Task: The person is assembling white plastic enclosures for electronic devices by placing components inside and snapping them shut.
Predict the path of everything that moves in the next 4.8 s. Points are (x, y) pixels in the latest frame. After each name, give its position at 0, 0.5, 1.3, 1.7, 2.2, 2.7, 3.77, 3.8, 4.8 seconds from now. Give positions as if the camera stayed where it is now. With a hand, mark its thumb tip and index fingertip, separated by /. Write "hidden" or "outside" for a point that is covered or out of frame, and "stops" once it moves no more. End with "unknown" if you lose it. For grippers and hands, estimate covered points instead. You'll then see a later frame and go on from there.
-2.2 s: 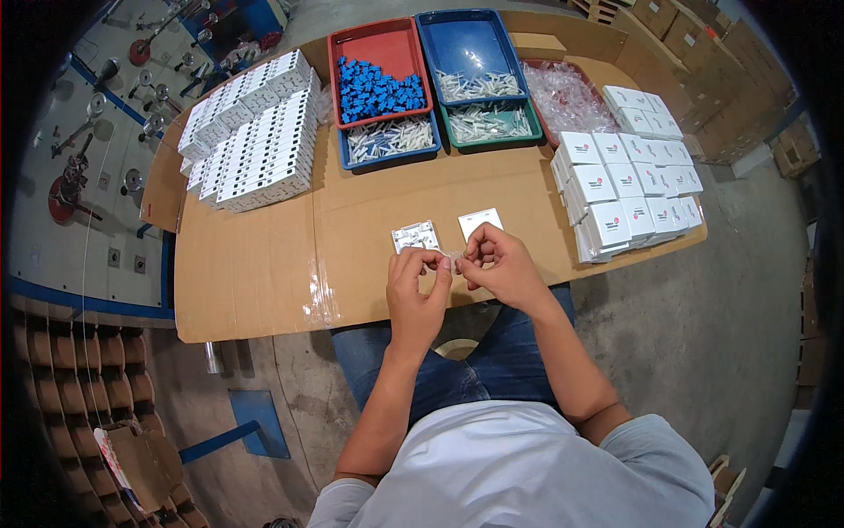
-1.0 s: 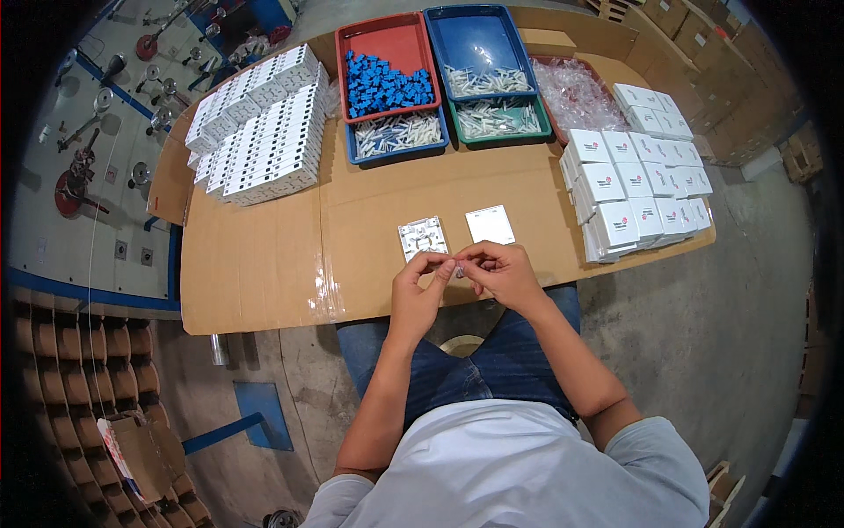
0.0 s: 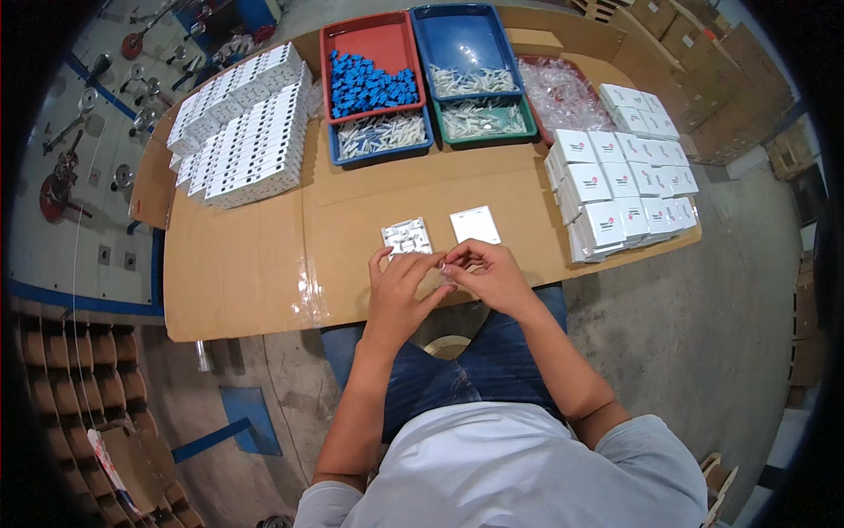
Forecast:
small clear plastic bag: (444, 271) (382, 265) (377, 276) (382, 268) stops
small white fastener: hidden hidden (497, 84) (450, 154) (388, 249) hidden hidden hidden hidden
small white fastener: hidden hidden hidden hidden hidden (470, 141) (399, 240) (395, 244) hidden
left hand: (451, 289)/(442, 256) (400, 268)/(383, 245) (390, 274)/(373, 259) (395, 267)/(377, 254) stops
right hand: (448, 268)/(448, 261) (488, 170)/(489, 169) (498, 83)/(501, 84) (453, 159)/(450, 154) (393, 246)/(391, 245) (472, 143)/(470, 139) (407, 238)/(407, 232) (401, 247)/(399, 241) (380, 139)/(377, 140)

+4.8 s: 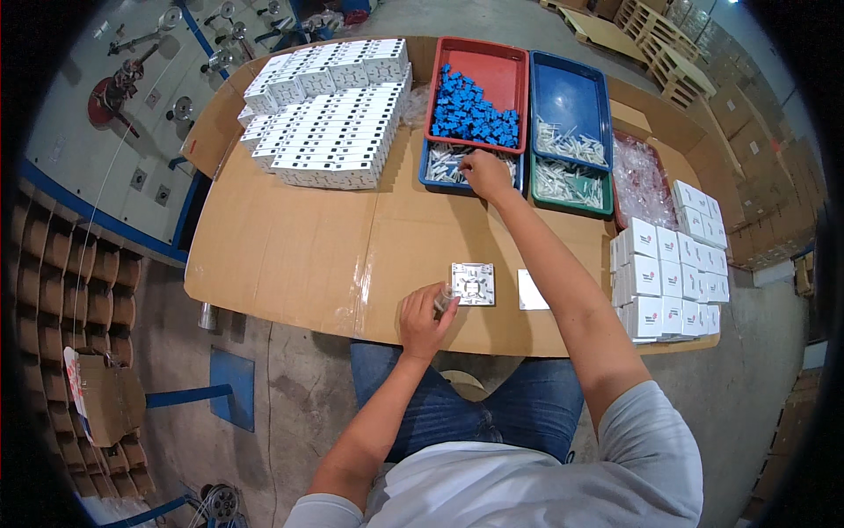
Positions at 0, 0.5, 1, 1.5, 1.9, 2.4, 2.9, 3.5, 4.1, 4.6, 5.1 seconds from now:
small white wall plug: hidden hidden hidden hidden hidden (571, 148) (491, 248) hidden hidden hidden hidden
small white fastener: hidden hidden hidden hidden hidden hidden hidden hidden hidden (577, 182) (469, 287)
right hand: (467, 168)/(463, 167) (464, 173)/(462, 170) (467, 269)/(465, 263) (461, 269)/(462, 271) (561, 163)/(563, 163) (571, 148)/(576, 152) (499, 254)/(499, 253) (460, 290)/(457, 286) (575, 184)/(574, 178) (573, 179)/(575, 177) (476, 293)/(473, 284)

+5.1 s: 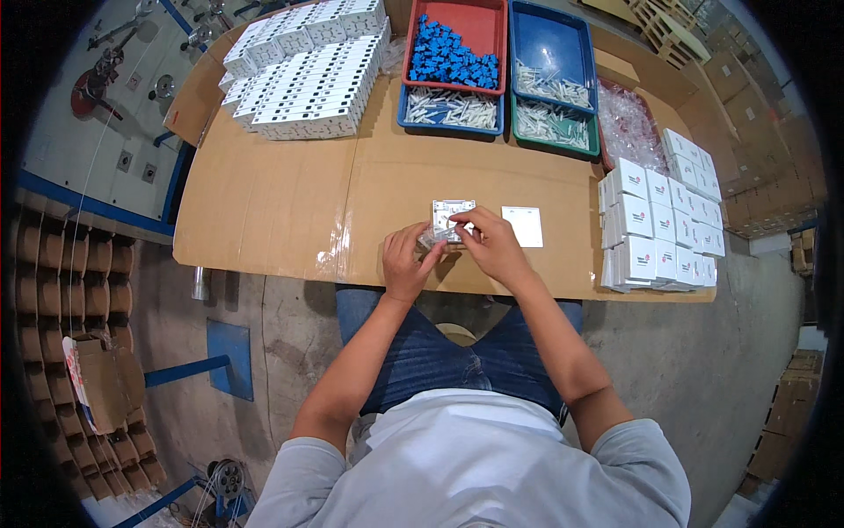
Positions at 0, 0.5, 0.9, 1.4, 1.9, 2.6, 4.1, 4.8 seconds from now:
small clear plastic bag: (429, 239) (430, 243) (435, 253) (458, 281) (483, 284) (457, 271) (455, 223) (460, 226)
left hand: (441, 243)/(427, 225) (438, 248)/(432, 229) (446, 254)/(436, 234) (450, 263)/(453, 255) (469, 268)/(468, 256) (449, 258)/(447, 255) (446, 229)/(449, 214) (450, 225)/(450, 220)
right hand: (459, 231)/(454, 222) (439, 244)/(441, 238) (457, 249)/(454, 248) (469, 278)/(467, 270) (496, 278)/(494, 268) (469, 268)/(469, 263) (467, 227)/(467, 225) (464, 238)/(466, 236)

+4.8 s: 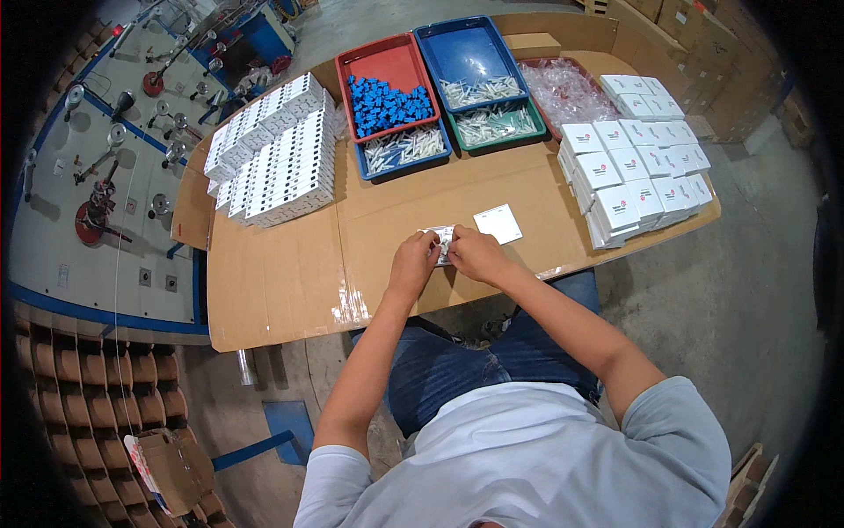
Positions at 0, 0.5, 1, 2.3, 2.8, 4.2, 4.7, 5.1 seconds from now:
blue plastic connector: hidden hidden hidden hidden (422, 85) (427, 234) stops
left hand: (437, 249)/(436, 244) (435, 248)/(435, 243) (435, 253)/(433, 248) (460, 269)/(415, 240) (461, 271)/(420, 243) (460, 265)/(420, 237) stops
right hand: (453, 255)/(455, 253) (451, 244)/(451, 238) (448, 241)/(449, 235) (435, 95)/(431, 90) (430, 88)/(425, 82) (437, 241)/(433, 232) (439, 244)/(432, 234) (503, 233)/(519, 212)

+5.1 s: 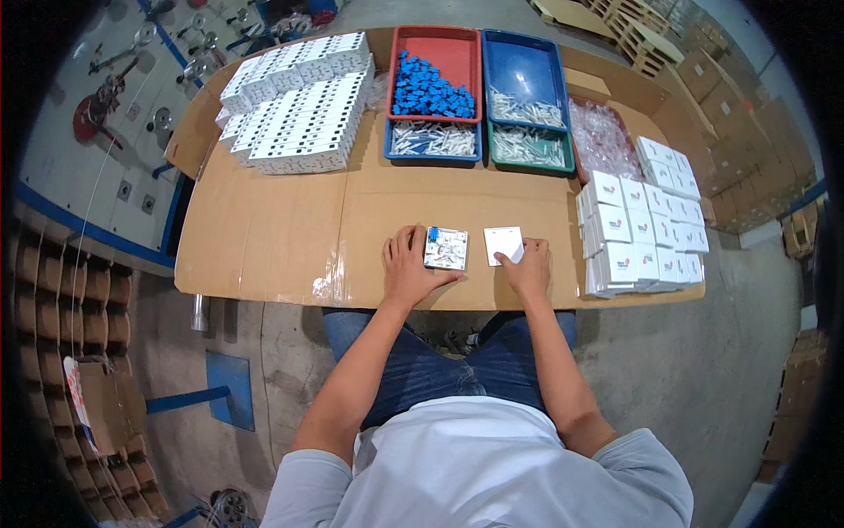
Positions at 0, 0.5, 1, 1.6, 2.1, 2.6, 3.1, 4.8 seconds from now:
white plastic enclosure base: (446, 248) (446, 254) (435, 262) (433, 259) (447, 262) (457, 269) (431, 265) (317, 74)
white plastic enclosure lid: (504, 246) (476, 244) (449, 258) (442, 256) (460, 270) (475, 277) (435, 259) (313, 73)
blue plastic connector: (433, 234) (429, 252) (431, 251) hidden hidden hidden hidden hidden
left hand: (457, 273)/(424, 228) (453, 266)/(419, 239) (412, 247)/(435, 233) (409, 247)/(436, 230) (445, 265)/(445, 245) (462, 275)/(461, 255) (421, 259)/(424, 249) (376, 253)/(362, 251)
right hand: (503, 252)/(524, 237) (469, 249)/(472, 234) (442, 266)/(453, 244) (437, 283)/(447, 250) (477, 236)/(466, 237) (491, 220)/(474, 237) (451, 266)/(454, 262) (301, 81)/(313, 72)

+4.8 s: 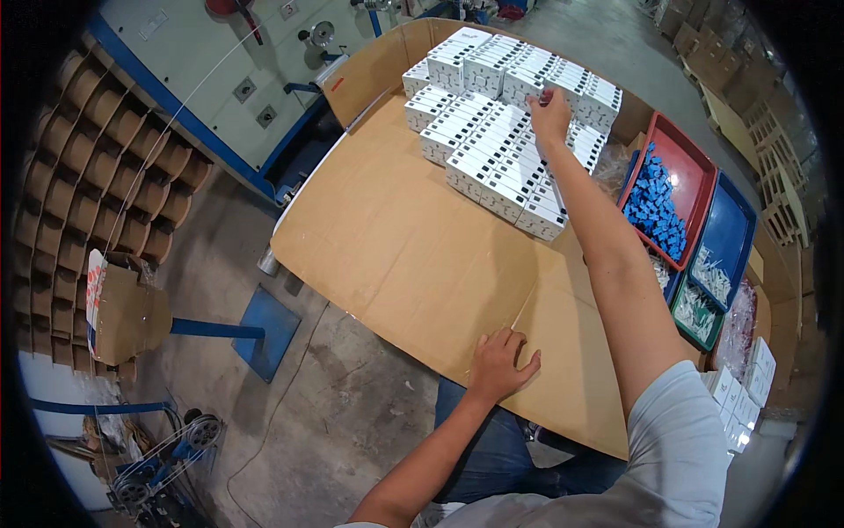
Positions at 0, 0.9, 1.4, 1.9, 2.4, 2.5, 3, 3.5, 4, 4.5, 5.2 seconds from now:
white plastic enclosure base: hidden hidden hidden (717, 441) (739, 432) (738, 433) (641, 457) (616, 449) (566, 449) (561, 444) (578, 377)
white plastic enclosure lid: hidden hidden hidden (720, 439) (740, 430) (738, 430) (643, 459) (620, 449) (568, 448) (617, 425) (626, 389)
left hand: (536, 353)/(523, 344) (503, 331)/(499, 326) (528, 327)/(530, 332) unknown
right hand: (528, 96)/(544, 95) (565, 304)/(565, 299) (722, 449)/(725, 448) (722, 418)/(723, 427) (741, 434)/(747, 434) (738, 439)/(749, 433) (657, 459)/(671, 433) (594, 474)/(638, 436) (556, 464)/(585, 435) (610, 443)/(617, 421) (608, 409)/(620, 405)

